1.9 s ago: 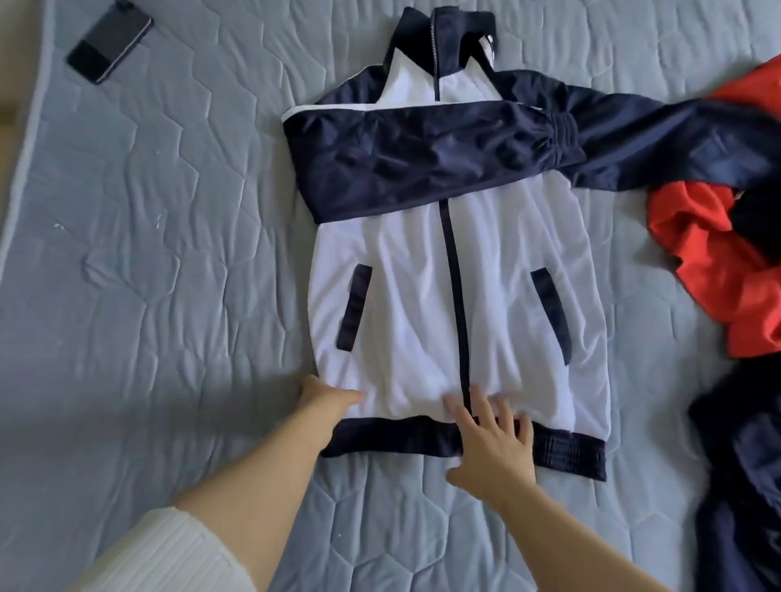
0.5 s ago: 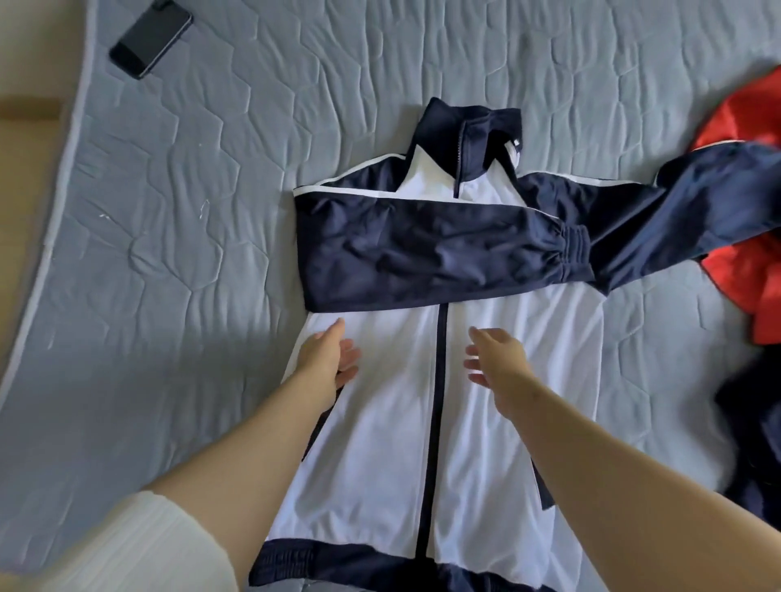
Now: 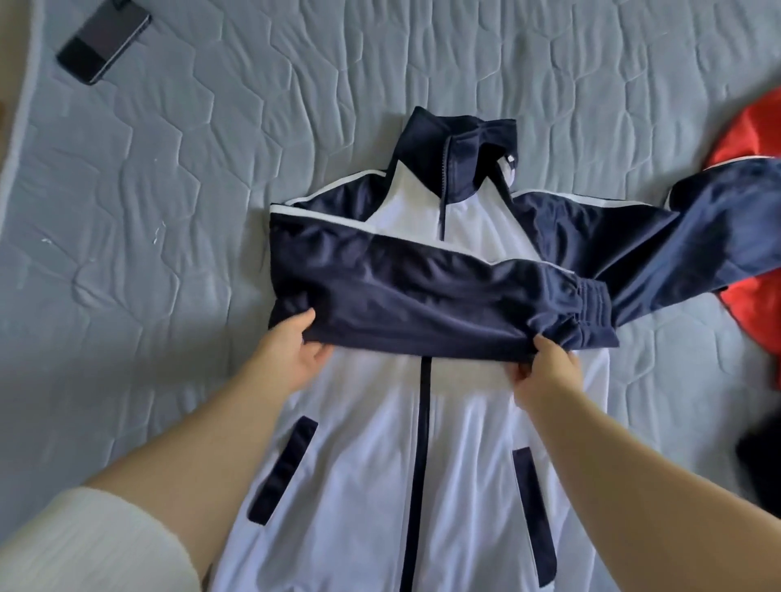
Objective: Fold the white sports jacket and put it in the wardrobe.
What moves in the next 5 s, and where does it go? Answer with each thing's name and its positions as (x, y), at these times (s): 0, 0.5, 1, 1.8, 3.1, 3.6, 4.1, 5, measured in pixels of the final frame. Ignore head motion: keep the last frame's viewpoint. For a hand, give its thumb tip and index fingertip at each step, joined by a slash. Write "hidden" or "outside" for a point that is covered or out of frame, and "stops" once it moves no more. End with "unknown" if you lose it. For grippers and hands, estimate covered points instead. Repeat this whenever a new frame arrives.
left hand: (319, 305)/(320, 297) (532, 355)/(541, 303) (534, 353)/(523, 306) (489, 340)/(507, 310) (430, 310)/(430, 275) (452, 305)/(449, 246) (457, 341)/(412, 263) (364, 309)/(367, 264)
right hand: (525, 334)/(530, 329) (630, 305)/(628, 315) (722, 263)/(734, 242) (561, 301)/(564, 284) (565, 314)/(543, 294) (633, 256)/(667, 212) (554, 332)/(554, 306) (520, 331)/(520, 287)

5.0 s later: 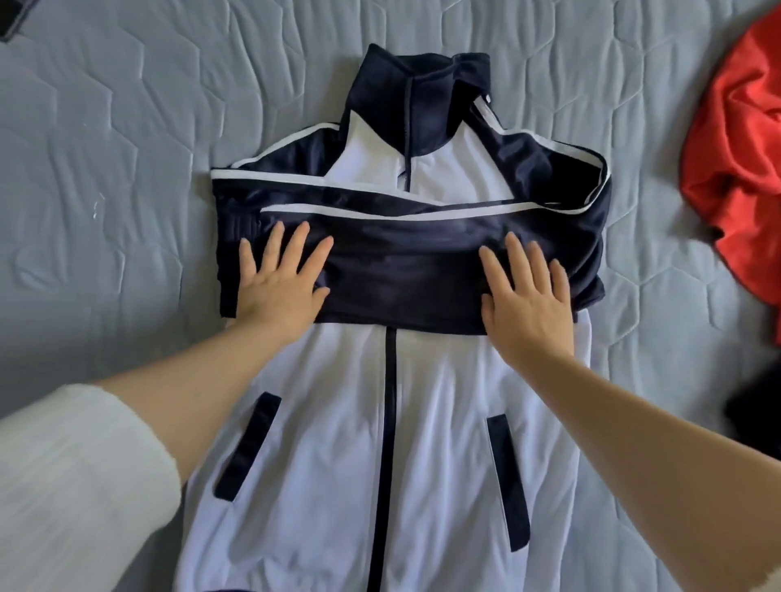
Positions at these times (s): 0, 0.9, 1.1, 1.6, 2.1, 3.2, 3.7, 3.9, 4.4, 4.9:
white and navy sports jacket: (397, 330) (397, 330) (397, 330) (382, 401) (382, 438) (398, 309) (406, 312) (423, 329) (495, 438) (504, 447)
left hand: (324, 282)/(324, 233) outside/(361, 546) outside/(330, 572) outside outside (351, 411)/(347, 362) (361, 365)/(358, 312) (366, 346)/(364, 298) (440, 358)/(402, 294) (450, 408)/(428, 383)
right hand: (490, 297)/(490, 249) outside/(381, 543) outside/(405, 566) outside outside (487, 424)/(493, 406) (399, 423)/(400, 417) (436, 432)/(457, 425) (573, 506)/(580, 506) (562, 499)/(552, 505)

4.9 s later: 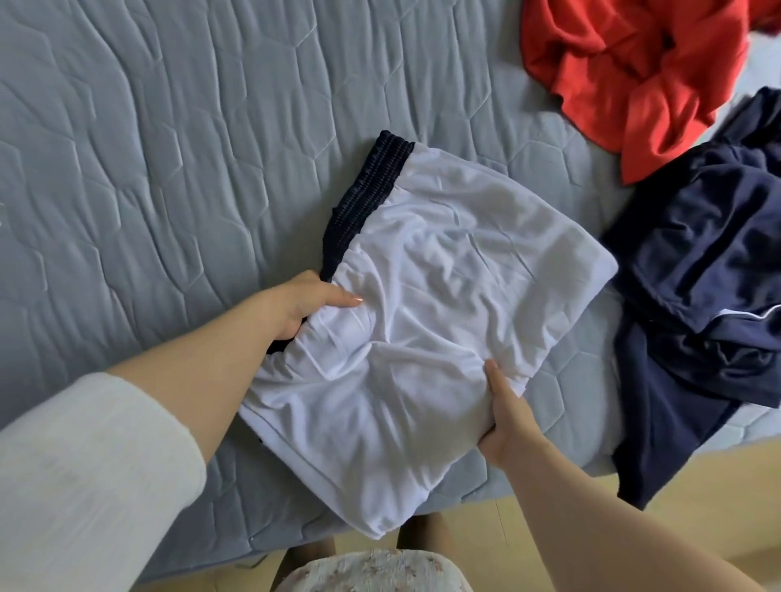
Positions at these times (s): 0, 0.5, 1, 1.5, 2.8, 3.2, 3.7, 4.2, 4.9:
white and navy sports jacket: (421, 330) (378, 260) (317, 275) (347, 355) (356, 394) (334, 393) (347, 385) (310, 403) hidden
left hand: (362, 305)/(348, 296) (262, 215)/(257, 210) (212, 418)/(203, 363) (259, 401)/(236, 389) (268, 406)/(253, 398) (200, 396)/(205, 393) (260, 416)/(243, 414) (184, 404)/(185, 415) unknown
right hand: (476, 358)/(476, 369) (527, 200)/(508, 230) (453, 269)/(466, 292) (437, 323)/(460, 315) (441, 328)/(476, 266) (390, 265)/(412, 282) (401, 321)/(441, 315) (383, 306)/(405, 326) unknown

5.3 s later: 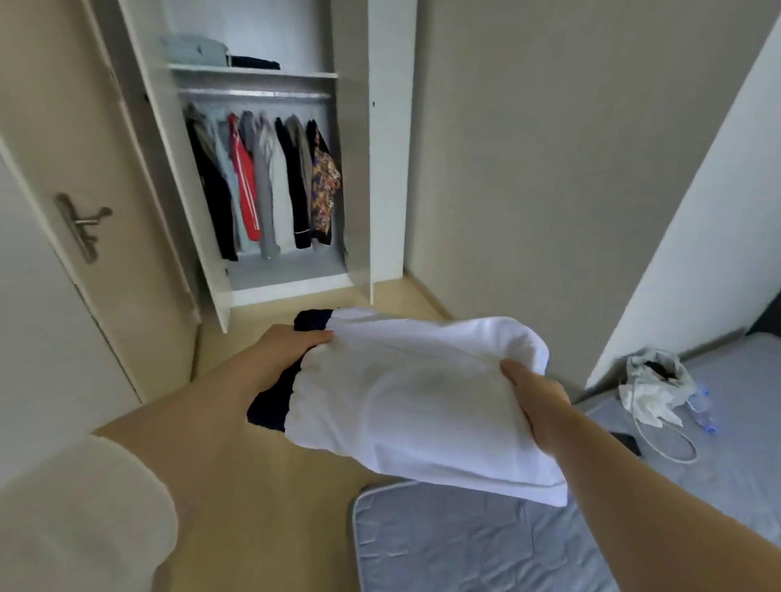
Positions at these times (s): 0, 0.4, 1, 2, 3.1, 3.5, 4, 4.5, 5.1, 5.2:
white and navy sports jacket: (415, 400) (245, 306) (232, 225) (237, 109) (255, 51) (248, 44) (246, 44) (244, 54) stops
left hand: (337, 331)/(326, 344) (174, 267)/(164, 279) (176, 201)/(173, 213) (203, 82)/(200, 89) (224, 34)/(227, 41) (218, 33)/(223, 39) (228, 35)/(236, 39) (224, 35)/(215, 35) (232, 47)/(235, 44) (229, 42)/(233, 34)
right hand: (505, 362)/(515, 379) (325, 270)/(344, 284) (286, 197)/(302, 211) (270, 95)/(281, 106) (275, 34)/(283, 37) (263, 19)/(272, 18) (251, 7)/(258, 4) (254, 43)/(258, 41) (260, 53)/(260, 53) (259, 49)/(260, 46)

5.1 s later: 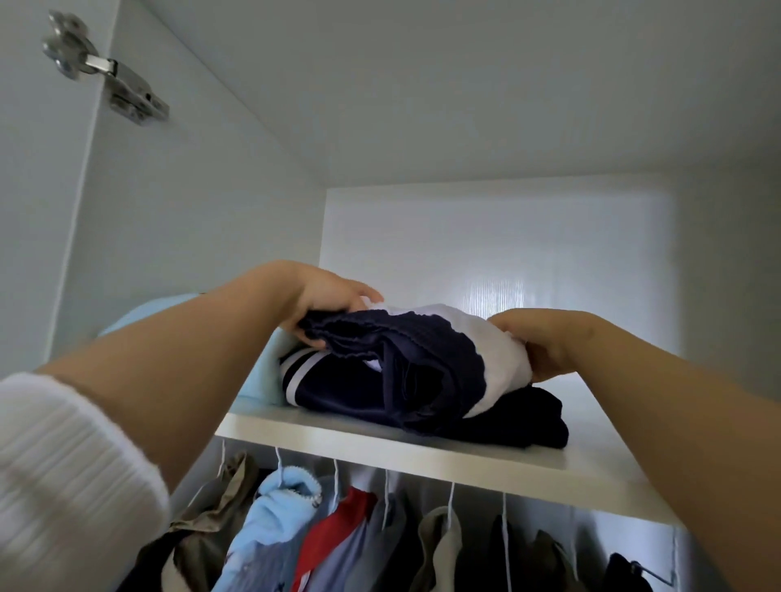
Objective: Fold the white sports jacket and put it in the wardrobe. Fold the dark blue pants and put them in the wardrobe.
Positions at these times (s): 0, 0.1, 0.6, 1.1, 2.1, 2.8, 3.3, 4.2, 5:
white and navy sports jacket: (421, 360) (422, 349) (428, 355) (421, 368) (393, 363) (314, 421) hidden hidden hidden
left hand: (365, 329)/(381, 319) (361, 312)/(388, 288) (367, 348)/(358, 368) (405, 375)/(406, 372) (374, 333)/(368, 347) unknown
right hand: (484, 349)/(485, 347) (488, 335)/(490, 326) (460, 314)/(462, 321) (395, 345)/(390, 354) (414, 352)/(426, 361) unknown

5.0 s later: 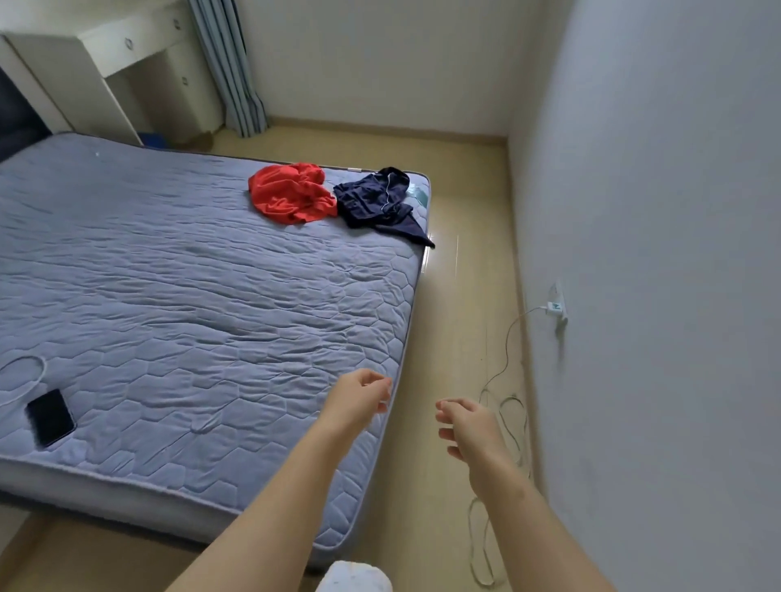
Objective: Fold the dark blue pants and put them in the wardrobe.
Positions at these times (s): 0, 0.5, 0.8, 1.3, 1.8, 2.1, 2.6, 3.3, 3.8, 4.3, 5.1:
dark blue pants: (378, 204) (378, 204) (378, 204) (378, 204) (378, 204) (378, 204) (374, 202) (365, 195) (348, 209) (344, 197) (320, 173)
left hand: (387, 380)/(392, 384) (405, 234)/(409, 236) (382, 184)/(387, 186) (367, 165)/(372, 160) (369, 191)/(374, 188) (378, 206)/(379, 203) (360, 212)/(361, 218) (337, 211)/(335, 217) (291, 217)/(293, 232) (302, 165)/(303, 161) (261, 121)/(261, 102)
right hand: (440, 404)/(433, 407) (443, 246)/(438, 245) (415, 189)/(412, 189) (393, 163)/(393, 159) (393, 180)/(394, 174) (389, 199)/(386, 200) (392, 214)/(389, 215) (366, 203)/(365, 203) (336, 214)/(330, 215) (317, 178)/(302, 176) (302, 160)/(293, 162)

